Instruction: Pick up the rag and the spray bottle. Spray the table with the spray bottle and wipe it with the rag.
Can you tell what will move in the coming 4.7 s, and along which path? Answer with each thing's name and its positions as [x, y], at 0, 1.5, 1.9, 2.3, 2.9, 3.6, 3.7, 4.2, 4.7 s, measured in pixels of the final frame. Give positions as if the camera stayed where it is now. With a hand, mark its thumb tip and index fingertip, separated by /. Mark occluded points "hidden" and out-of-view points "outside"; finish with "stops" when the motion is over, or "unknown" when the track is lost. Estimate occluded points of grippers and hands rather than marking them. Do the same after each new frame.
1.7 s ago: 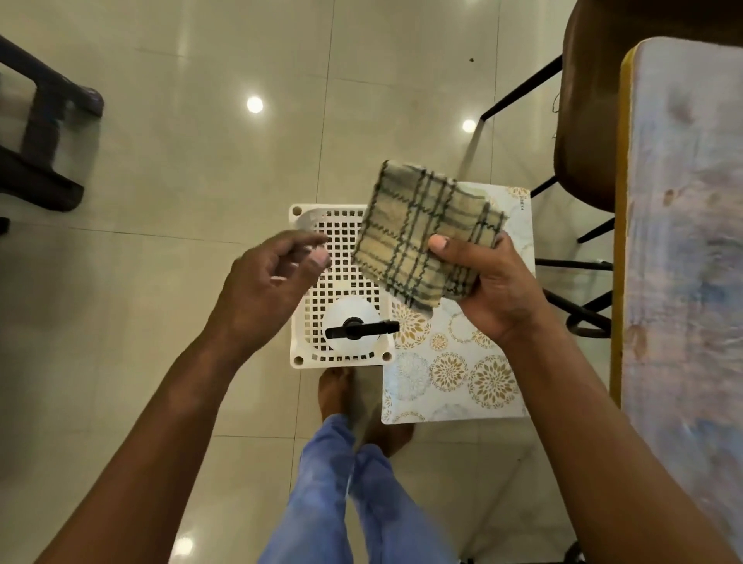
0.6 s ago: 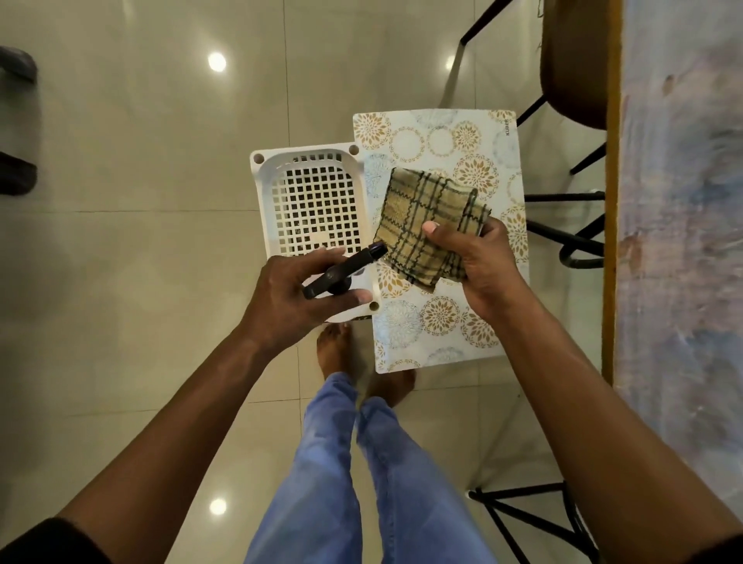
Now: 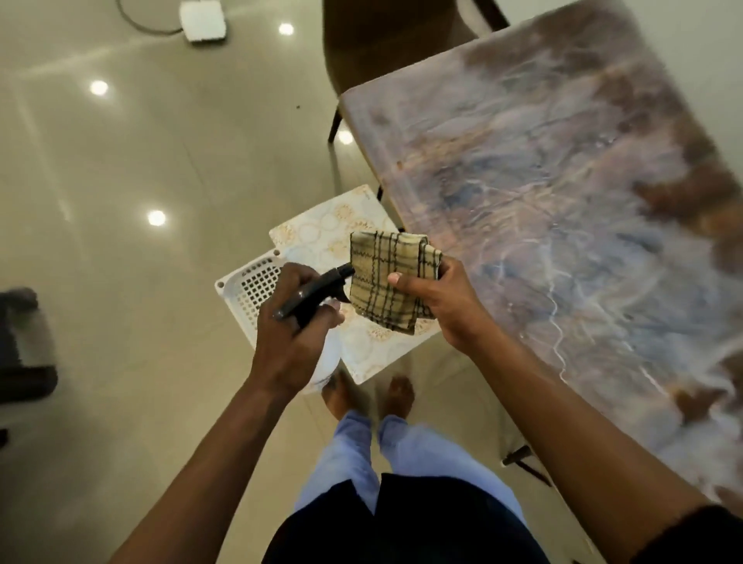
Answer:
beige plaid rag: [391, 278] outside outside outside outside outside outside outside outside
white spray bottle with black trigger: [316, 337] [679, 500] [671, 499] [667, 519] [698, 558] outside outside [695, 558] outside
left hand: [334, 308]/[330, 291] [736, 514]/[725, 488] [723, 527]/[722, 512] outside/[701, 547] outside outside outside [732, 559]/[741, 541] outside
right hand: [392, 281]/[395, 263] outside outside outside outside outside outside outside outside

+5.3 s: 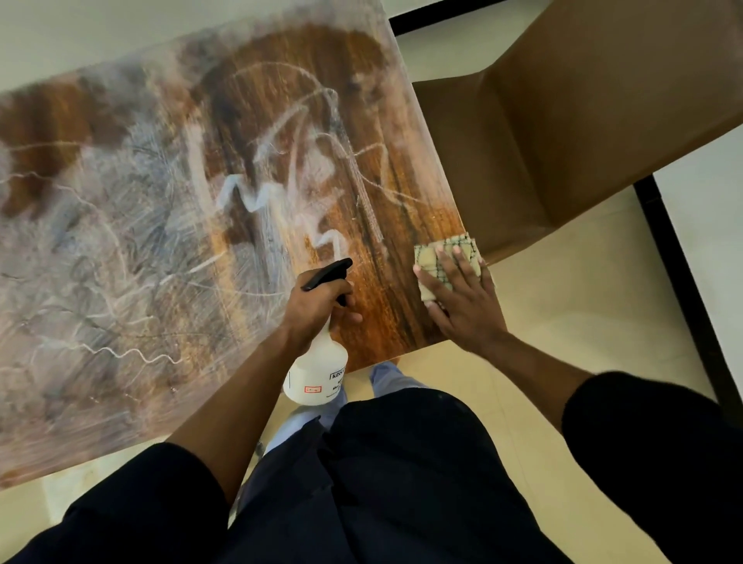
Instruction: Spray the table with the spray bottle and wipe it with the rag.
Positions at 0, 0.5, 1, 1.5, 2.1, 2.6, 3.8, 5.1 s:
beige plaid rag: [448, 267] [430, 203] [425, 216] [449, 267] [433, 182] [442, 209] [396, 158] [369, 146]
white spray bottle with black trigger: [319, 343] [320, 335] [313, 324] [310, 311] [331, 293] [335, 252] [315, 241] [319, 244]
left hand: [346, 289]/[355, 284] [346, 279]/[353, 282] [343, 271]/[349, 268] [344, 261]/[347, 269] [358, 243]/[362, 248] [353, 201]/[356, 205] [333, 183]/[329, 177] [335, 191]/[339, 181]
right hand: [432, 303]/[424, 267] [407, 234]/[403, 199] [402, 244]/[397, 210] [425, 295]/[432, 260] [407, 207]/[411, 172] [415, 241]/[418, 206] [377, 191]/[376, 155] [351, 177]/[344, 147]

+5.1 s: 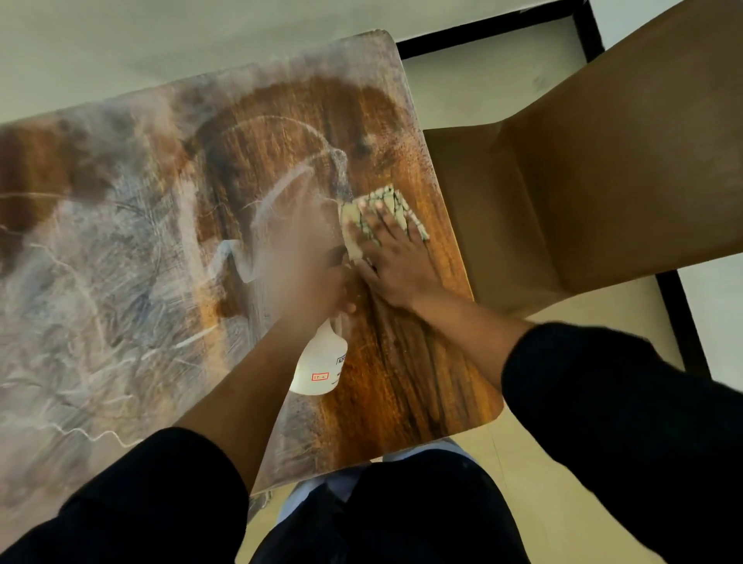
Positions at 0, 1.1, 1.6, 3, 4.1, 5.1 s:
beige plaid rag: [381, 221] [390, 350] [436, 251] [419, 132] [407, 170] [390, 164]
white spray bottle with black trigger: [322, 334] [320, 353] [323, 347] [335, 268] [297, 196] [290, 199]
left hand: [342, 273]/[347, 263] [341, 295]/[339, 277] [345, 286]/[341, 270] [350, 209]/[355, 215] [306, 138]/[317, 121] [311, 146]/[316, 157]
right hand: [359, 255]/[353, 219] [385, 397]/[365, 359] [409, 281]/[414, 241] [398, 162]/[410, 124] [385, 201]/[391, 163] [371, 200]/[370, 160]

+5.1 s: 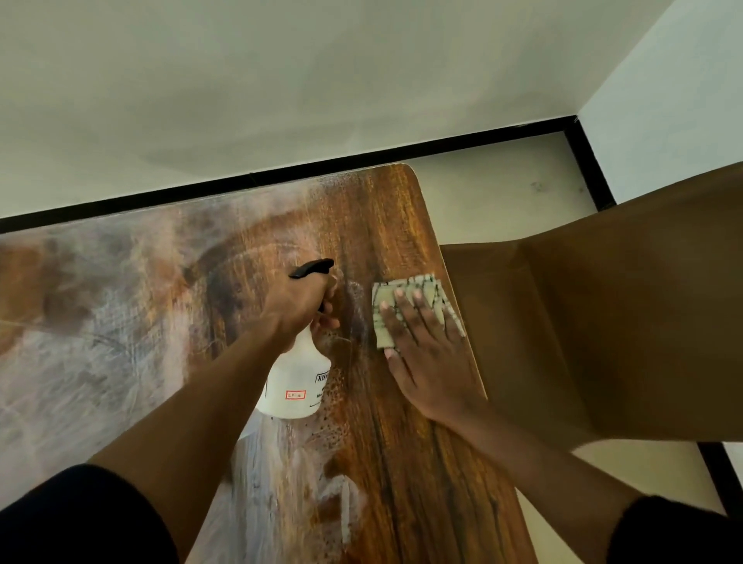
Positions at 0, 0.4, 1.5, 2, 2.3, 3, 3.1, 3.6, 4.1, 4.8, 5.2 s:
beige plaid rag: [414, 309] [390, 175] [347, 199] [320, 199] [315, 207] [204, 223] [258, 200] [180, 227] [171, 215] [35, 255] [171, 217]
white spray bottle with black trigger: [300, 347] [292, 345] [270, 351] [197, 345] [156, 370] [91, 393] [100, 386] [50, 382] outside outside outside
left hand: [328, 287]/[332, 298] [320, 277]/[330, 268] [282, 280]/[290, 273] [203, 275]/[209, 268] [153, 303]/[160, 283] [91, 320]/[96, 306] [102, 317]/[109, 299] [44, 311]/[51, 295] outside outside outside
right hand: [392, 348]/[392, 304] [363, 198]/[367, 164] [330, 235]/[327, 192] [292, 231]/[294, 193] [293, 237]/[296, 198] [186, 258]/[182, 217] [235, 224]/[240, 184] [155, 261]/[158, 219] [151, 242]/[153, 200] [12, 291]/[13, 247] [142, 237]/[154, 196]

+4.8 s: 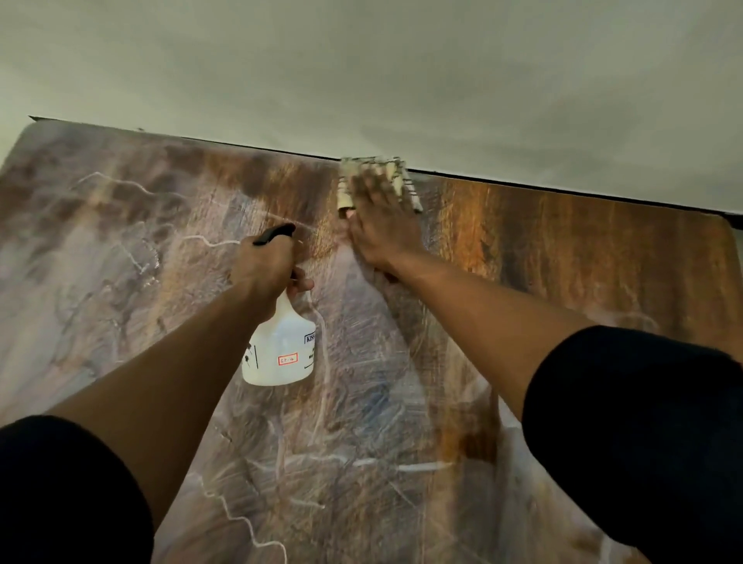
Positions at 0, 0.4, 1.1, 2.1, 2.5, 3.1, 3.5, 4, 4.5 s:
beige plaid rag: [376, 186] [491, 192] [495, 222] [480, 243] [305, 216] [256, 178] [299, 157] [240, 184] [145, 201]
white spray bottle with black trigger: [281, 315] [296, 316] [317, 344] [306, 337] [218, 319] [181, 304] [157, 297] [99, 302] [85, 305]
left hand: [290, 244]/[300, 239] [308, 253]/[317, 240] [331, 274]/[338, 262] [319, 268]/[325, 255] [230, 256]/[235, 224] [187, 245]/[193, 223] [151, 237]/[158, 220] [91, 239]/[98, 227] [82, 235]/[92, 225]
right hand: [350, 209]/[359, 173] [458, 202]/[480, 169] [465, 241]/[480, 205] [442, 261]/[462, 225] [285, 247]/[285, 211] [228, 210]/[233, 175] [270, 176]/[286, 143] [224, 218]/[224, 180] [141, 237]/[126, 203]

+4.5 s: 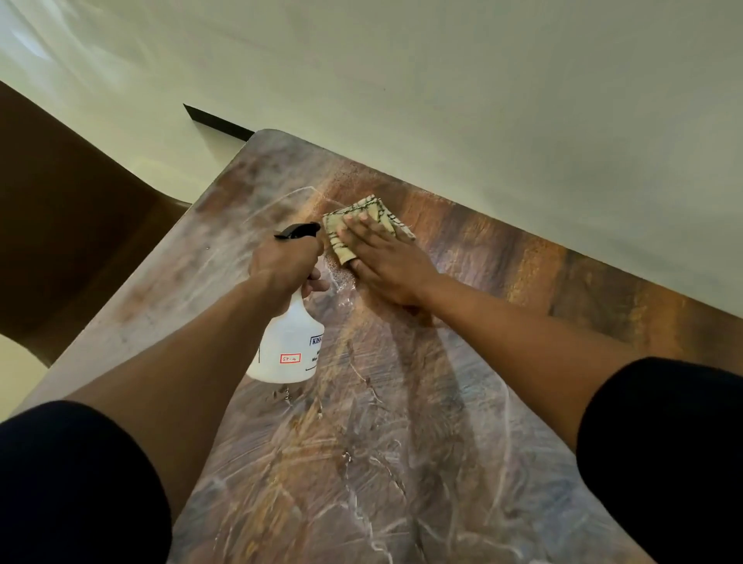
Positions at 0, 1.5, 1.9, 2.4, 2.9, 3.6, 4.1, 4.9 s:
beige plaid rag: [365, 229] [374, 287] [354, 368] [352, 375] [348, 325] [330, 209] [311, 175] [318, 165]
white spray bottle with black trigger: [291, 312] [279, 379] [263, 478] [255, 496] [244, 422] [211, 349] [199, 317] [174, 298]
left hand: [315, 248]/[317, 239] [296, 313]/[293, 301] [281, 401]/[278, 378] [272, 421]/[264, 401] [261, 354]/[254, 337] [223, 285]/[225, 281] [204, 258]/[205, 234] [186, 239]/[185, 223]
right hand: [353, 261]/[344, 226] [354, 324]/[347, 283] [333, 416]/[321, 369] [329, 424]/[319, 375] [325, 360]/[322, 315] [307, 236]/[310, 203] [286, 195]/[290, 168] [295, 184]/[301, 155]

